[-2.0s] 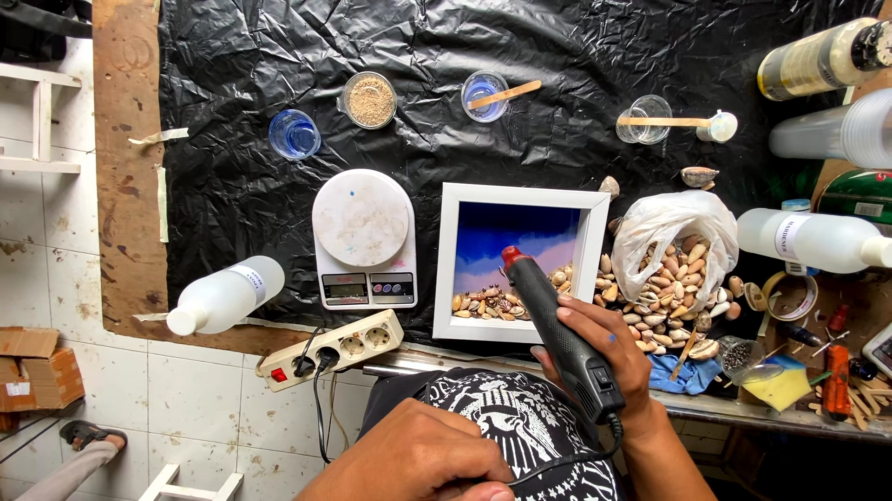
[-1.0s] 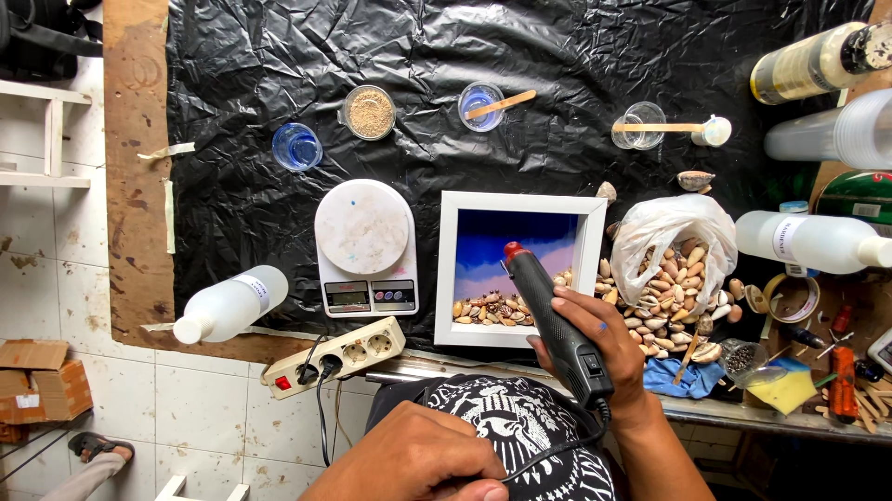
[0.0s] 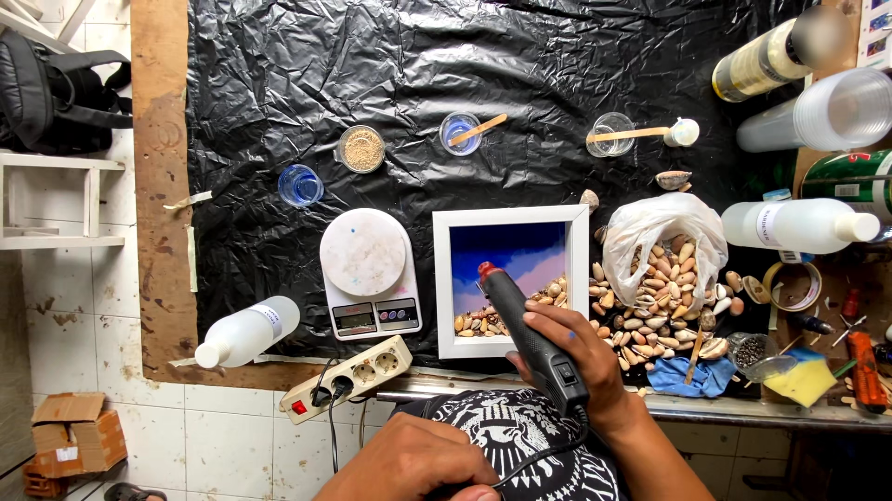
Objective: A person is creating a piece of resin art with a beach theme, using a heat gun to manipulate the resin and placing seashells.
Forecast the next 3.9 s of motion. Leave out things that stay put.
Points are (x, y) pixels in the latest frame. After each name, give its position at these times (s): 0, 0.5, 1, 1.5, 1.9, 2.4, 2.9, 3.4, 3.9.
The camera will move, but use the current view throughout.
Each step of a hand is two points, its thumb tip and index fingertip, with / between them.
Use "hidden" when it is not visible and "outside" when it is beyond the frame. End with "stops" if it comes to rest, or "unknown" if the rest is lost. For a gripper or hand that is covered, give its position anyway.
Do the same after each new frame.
black heat gun with red nozzle: (535, 341) (547, 346) (546, 354) (582, 353) (597, 342) (584, 359) (553, 381) (513, 435) (450, 429)
left hand: (505, 489)/(484, 492) (506, 486)/(486, 491) (500, 486)/(481, 491) (507, 483)/(484, 490) (512, 474)/(489, 479) (513, 475)/(490, 481) (510, 469)/(512, 398) (505, 449)/(523, 387) (462, 434)/(458, 379)
right hand: (510, 358)/(531, 318) (524, 361)/(543, 322) (522, 368)/(540, 329) (553, 363)/(579, 330) (568, 350)/(595, 321) (556, 369)/(581, 333) (523, 396)/(547, 357) (533, 461)/(541, 437) (683, 369)/(695, 365)

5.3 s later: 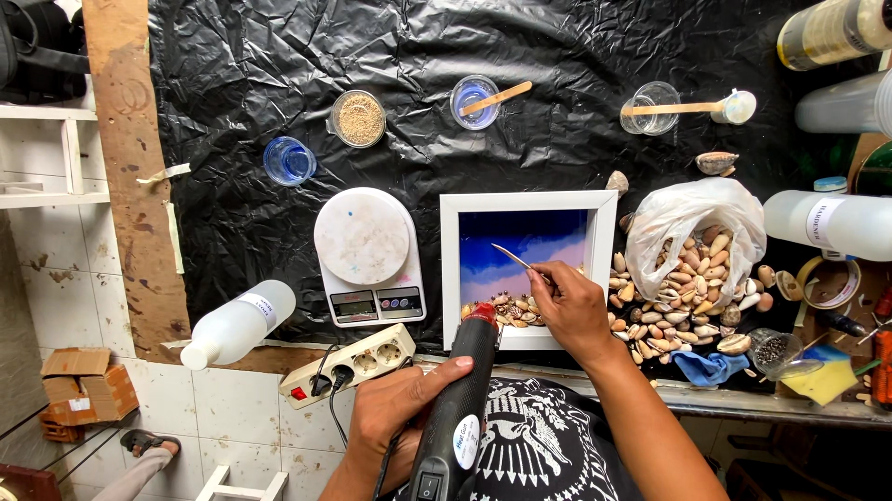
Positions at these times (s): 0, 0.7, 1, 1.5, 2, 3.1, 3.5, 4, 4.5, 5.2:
black heat gun with red nozzle: (457, 408) (456, 411) (482, 428) (518, 455) (522, 445) (608, 397) (598, 395) (591, 410) (542, 426) (486, 429)
thin pointed wooden stick: (516, 259) (515, 257) (585, 270) (695, 321) (741, 371) (729, 390) stops
left hand: (471, 406)/(464, 360) (471, 409)/(461, 363) (482, 429)/(487, 385) (512, 458)/(527, 414) (520, 442)/(536, 401) (512, 465)/(498, 443) (507, 470)/(502, 456) (521, 476)/(510, 461) (541, 473)/(577, 433) (510, 494)/(485, 422)
right hand: (530, 277)/(532, 270) (534, 275)/(534, 271) (608, 293)/(603, 293) (722, 345)/(709, 340) (789, 398)/(782, 392) (564, 373)/(595, 351) (555, 377)/(581, 353) (549, 391)/(569, 363) (535, 401)/(523, 360) (741, 409)/(745, 395)

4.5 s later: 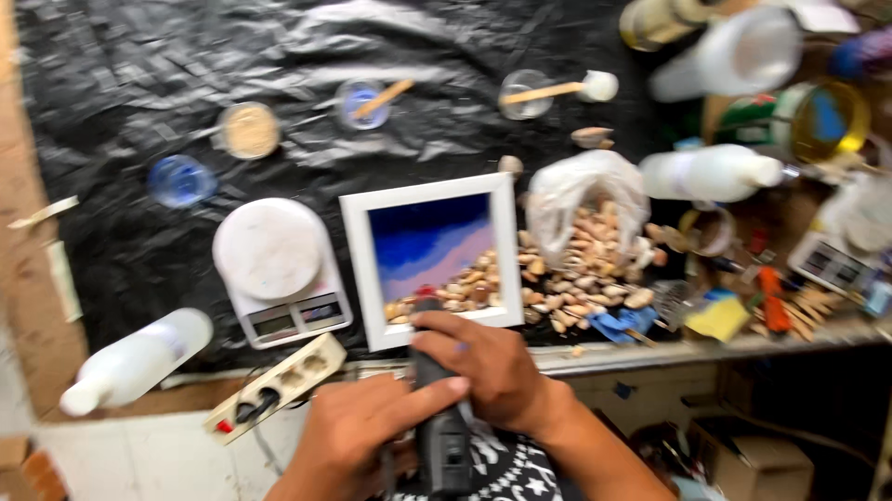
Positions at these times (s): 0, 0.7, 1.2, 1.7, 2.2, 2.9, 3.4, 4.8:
black heat gun with red nozzle: (440, 392) (370, 399) (364, 406) (370, 402) (375, 405) (378, 406) (378, 411) (483, 379)
thin pointed wooden stick: (640, 335) (652, 343) (492, 286) (475, 265) (476, 267) (483, 265) (584, 292) (633, 329)
left hand: (440, 436)/(466, 389) (403, 458)/(364, 390) (409, 452)/(368, 392) (409, 450)/(373, 391) (416, 453)/(377, 395) (416, 456)/(380, 396) (422, 457)/(383, 395) (465, 435)/(493, 366)
right hand: (437, 372)/(421, 336) (658, 360)/(659, 347) (500, 290)/(498, 277) (493, 280)/(491, 268) (495, 281)/(492, 271) (501, 276)/(499, 267) (603, 305)/(600, 298) (479, 368)/(473, 330)

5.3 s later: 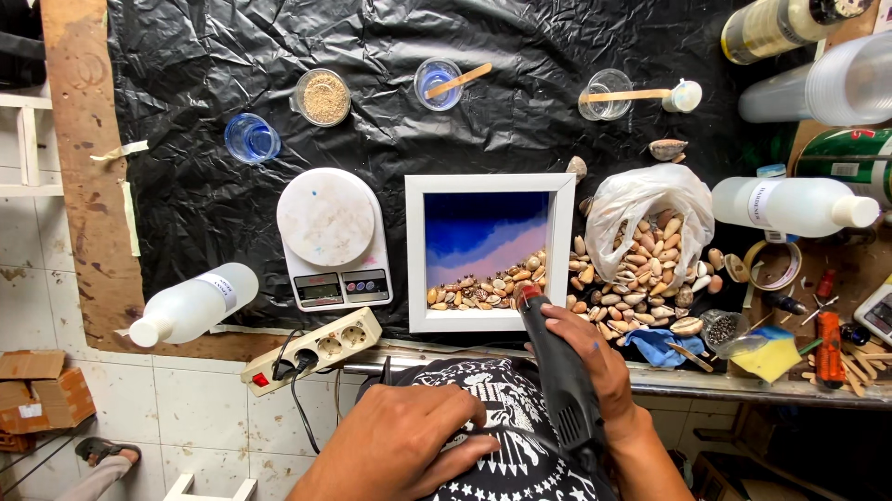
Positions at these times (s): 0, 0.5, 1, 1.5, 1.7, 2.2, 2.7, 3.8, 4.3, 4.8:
black heat gun with red nozzle: (562, 374) (543, 363) (556, 351) (554, 356) (575, 345) (576, 342) (578, 362) (520, 373) (524, 374) (520, 358)
left hand: (494, 443)/(471, 425) (481, 442)/(455, 431) (482, 439)/(456, 428) (483, 441)/(458, 428) (489, 445)/(464, 429) (490, 436)/(463, 423) (490, 451)/(466, 435) (448, 500)/(425, 473) (424, 493)/(426, 489) (454, 484)/(455, 481)
right hand: (527, 355)/(554, 322) (508, 347)/(524, 313) (520, 336)/(540, 304) (517, 339)/(539, 308) (539, 326)/(565, 300) (544, 323)/(568, 294) (544, 338)/(571, 317) (484, 356)/(499, 324) (489, 360)/(508, 325) (482, 351)/(496, 314)

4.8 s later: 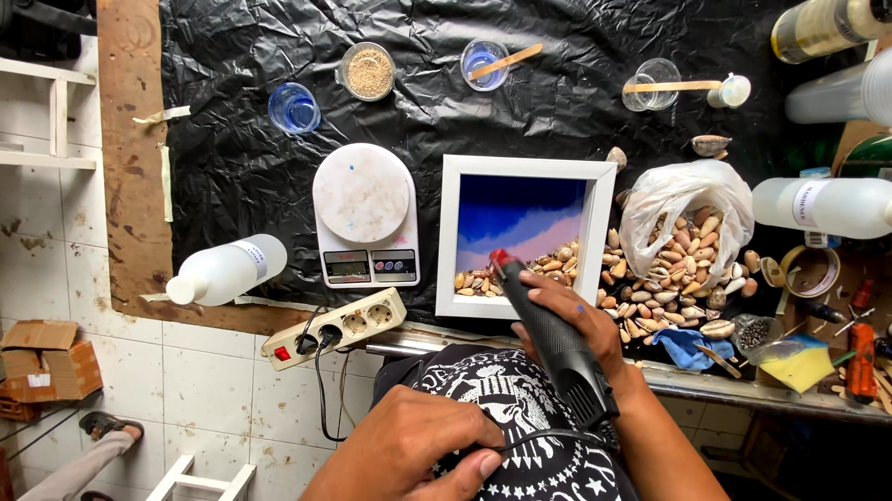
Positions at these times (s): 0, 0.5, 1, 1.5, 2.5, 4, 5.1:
black heat gun with red nozzle: (555, 341) (551, 333) (562, 313) (562, 294) (582, 321) (618, 362) (577, 357)
left hand: (496, 454)/(495, 453) (502, 437)/(499, 437) (501, 435)/(501, 438) (501, 433)/(500, 430) (506, 433)/(507, 434) (530, 457)/(528, 456) (514, 465)/(510, 466)
right hand: (514, 333)/(533, 295) (513, 328)/(529, 289) (523, 302)/(543, 267) (523, 287)/(542, 251) (547, 307)/(569, 272) (575, 350)/(601, 316) (535, 352)/(551, 313)

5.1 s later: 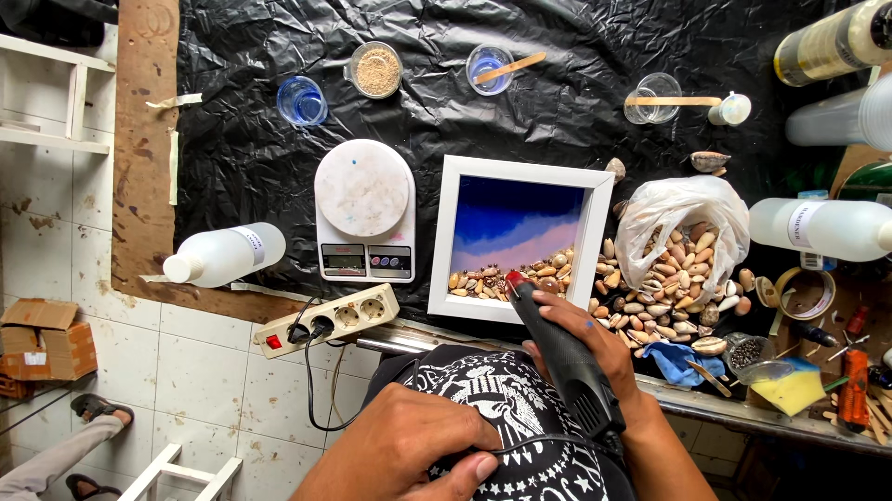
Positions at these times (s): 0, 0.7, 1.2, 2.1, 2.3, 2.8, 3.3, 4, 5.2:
black heat gun with red nozzle: (566, 356) (552, 351) (557, 349) (578, 350) (569, 349) (563, 357) (585, 340) (582, 343) (535, 333)
left hand: (492, 453)/(489, 454) (475, 449)/(472, 449) (474, 446)/(474, 448) (480, 437)/(480, 441) (480, 436)/(481, 436) (484, 437)/(483, 439) (493, 434)/(490, 439) (495, 434)/(490, 440) (466, 434)/(463, 434)
right hand: (525, 350)/(542, 312) (510, 348)/(527, 308) (518, 340)/(535, 304) (537, 336)/(561, 302) (531, 338)/(552, 302) (523, 345)/(543, 308) (548, 328)/(574, 294) (544, 330)/(570, 295) (499, 332)/(509, 289)

